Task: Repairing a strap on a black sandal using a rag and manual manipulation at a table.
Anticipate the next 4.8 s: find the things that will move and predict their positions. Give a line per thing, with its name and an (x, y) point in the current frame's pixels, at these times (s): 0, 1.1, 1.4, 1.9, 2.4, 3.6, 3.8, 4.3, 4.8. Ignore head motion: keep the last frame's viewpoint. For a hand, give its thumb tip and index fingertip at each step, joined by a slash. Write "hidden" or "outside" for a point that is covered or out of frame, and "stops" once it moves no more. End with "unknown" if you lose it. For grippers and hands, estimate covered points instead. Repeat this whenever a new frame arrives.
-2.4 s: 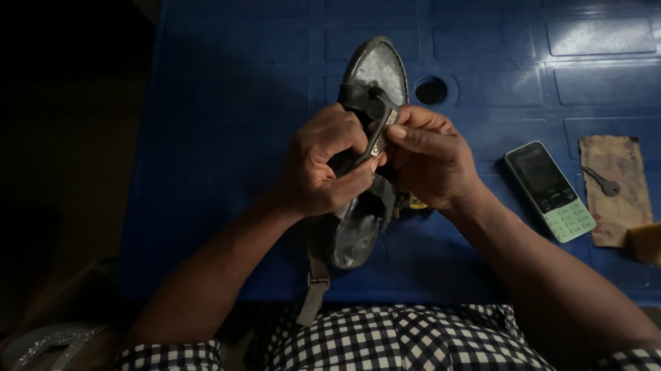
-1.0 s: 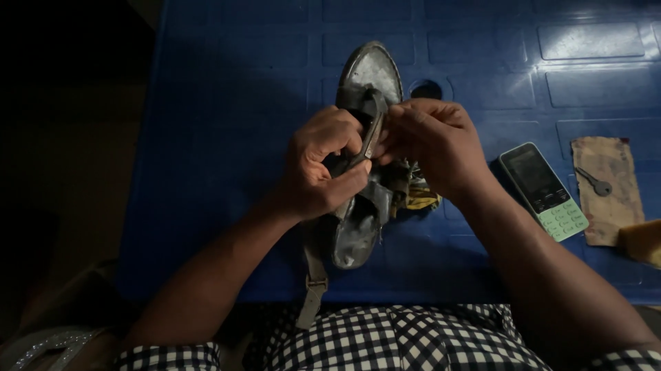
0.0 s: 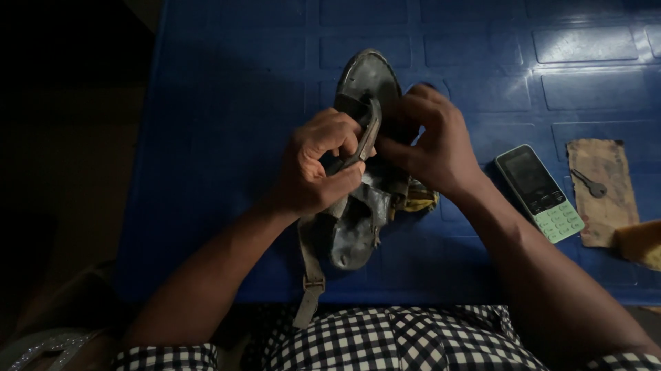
left hand: (358, 167)/(344, 164) (391, 171)/(373, 157) (377, 167)/(368, 146) (355, 125)/(359, 90) (350, 122)/(345, 98) (356, 126)/(344, 102) (351, 124)/(341, 101) (342, 118)/(337, 101) (344, 112)/(338, 97)
right hand: (383, 142)/(386, 117) (402, 107)/(395, 107) (399, 112)/(399, 108) (395, 119)/(390, 115) (408, 101)/(393, 107) (367, 141)/(365, 104) (369, 137)/(366, 104) (370, 133)/(365, 108) (393, 126)/(390, 96)

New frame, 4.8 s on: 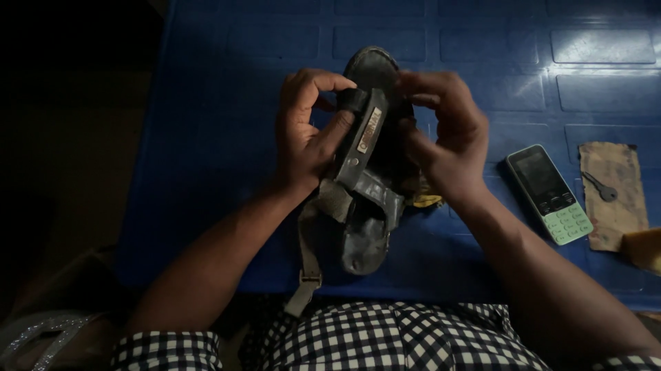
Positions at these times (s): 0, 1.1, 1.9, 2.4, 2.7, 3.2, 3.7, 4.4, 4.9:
black sandal: (368, 163) (380, 190) (374, 175) (374, 173) (375, 168) (357, 152) (352, 143) (364, 139) (374, 140)
left hand: (358, 107)/(352, 91) (381, 148)/(380, 125) (368, 126)/(363, 105) (370, 120)/(352, 71) (357, 110)/(364, 84) (327, 94)/(336, 69) (327, 92)/(327, 67) (341, 91)/(330, 56) (367, 105)/(345, 59)
right hand: (407, 124)/(406, 92) (419, 92)/(413, 95) (417, 96)/(404, 94) (432, 83)/(411, 95) (444, 77)/(431, 106) (411, 117)/(393, 81) (385, 144)/(384, 88) (406, 117)/(402, 91) (420, 104)/(409, 86)

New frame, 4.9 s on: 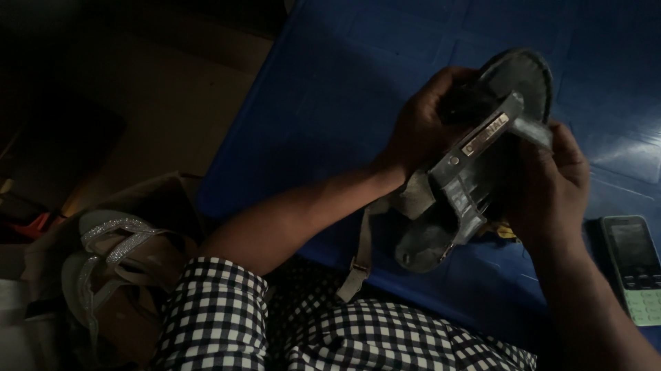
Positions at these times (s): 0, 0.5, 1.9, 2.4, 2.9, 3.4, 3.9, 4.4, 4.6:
black sandal: (475, 163) (473, 163) (462, 162) (470, 167) (464, 169) (465, 174) (472, 173) (471, 178) (472, 179)
left hand: (486, 128)/(481, 80) (477, 121)/(478, 78) (483, 115)/(475, 87) (486, 111)/(481, 90) (486, 104)/(476, 99) (476, 127)/(474, 101) (480, 129)/(489, 98) (486, 153)/(475, 138) (485, 155)/(480, 140)
right hand: (537, 144)/(531, 124) (530, 144)/(526, 124) (480, 173)/(476, 157) (485, 171)/(486, 156) (473, 188)/(478, 171) (478, 177)/(484, 137) (484, 169)/(494, 141) (486, 170)/(497, 145) (487, 170)/(498, 146)

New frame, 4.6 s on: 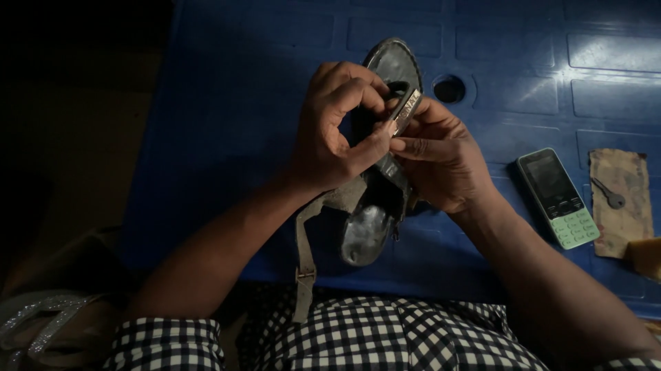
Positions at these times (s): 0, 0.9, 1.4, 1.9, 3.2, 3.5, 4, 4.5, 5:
left hand: (388, 129)/(377, 116) (389, 123)/(384, 117) (386, 119)/(381, 116) (394, 149)/(390, 104) (398, 143)/(387, 124) (397, 140)/(387, 121) (382, 120)/(379, 117) (376, 112)/(371, 111) (375, 110)/(366, 109)
right hand: (396, 143)/(399, 116) (407, 124)/(401, 112) (400, 138)/(397, 107) (417, 126)/(411, 100) (416, 112)/(410, 114) (424, 105)/(409, 110) (401, 132)/(401, 110) (388, 144)/(399, 111) (402, 127)/(391, 116)

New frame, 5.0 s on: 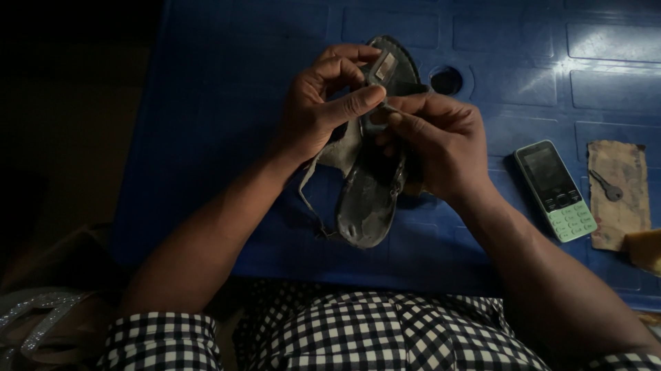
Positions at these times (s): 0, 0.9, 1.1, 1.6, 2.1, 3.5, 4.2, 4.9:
left hand: (373, 99)/(364, 99) (368, 103)/(373, 106) (369, 102)/(375, 110) (373, 105)/(366, 129) (372, 111)/(366, 133) (372, 92)/(393, 101) (372, 120)/(364, 134) (373, 126)/(358, 136)
right hand: (400, 117)/(390, 106) (425, 97)/(410, 97) (428, 96)/(415, 98) (436, 91)/(423, 95) (434, 92)/(423, 99) (429, 96)/(420, 101) (426, 96)/(418, 101) (423, 98)/(417, 105)

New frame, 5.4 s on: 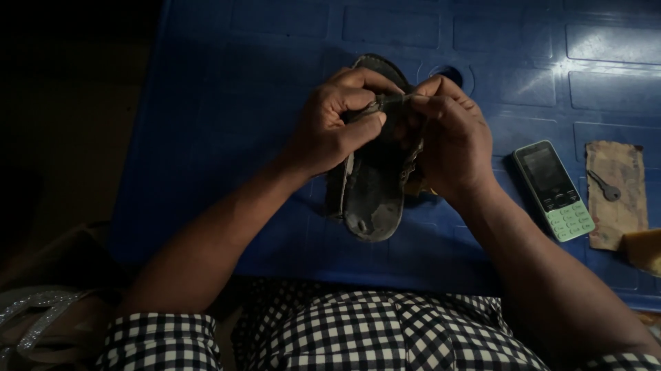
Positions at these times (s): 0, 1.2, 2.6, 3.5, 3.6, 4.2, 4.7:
black sandal: (379, 149) (380, 148) (387, 146) (393, 145) stops
left hand: (378, 124)/(369, 136) (367, 92)/(398, 95) (389, 123)/(391, 124) (376, 119)/(392, 125) (381, 112)/(392, 121) (372, 125)/(394, 124) (367, 122)/(396, 109)
right hand: (424, 97)/(418, 102) (431, 93)/(419, 98) (457, 78)/(431, 81) (458, 78)/(441, 77) (457, 79)/(440, 78) (461, 78)/(443, 76) (470, 69)/(445, 73)

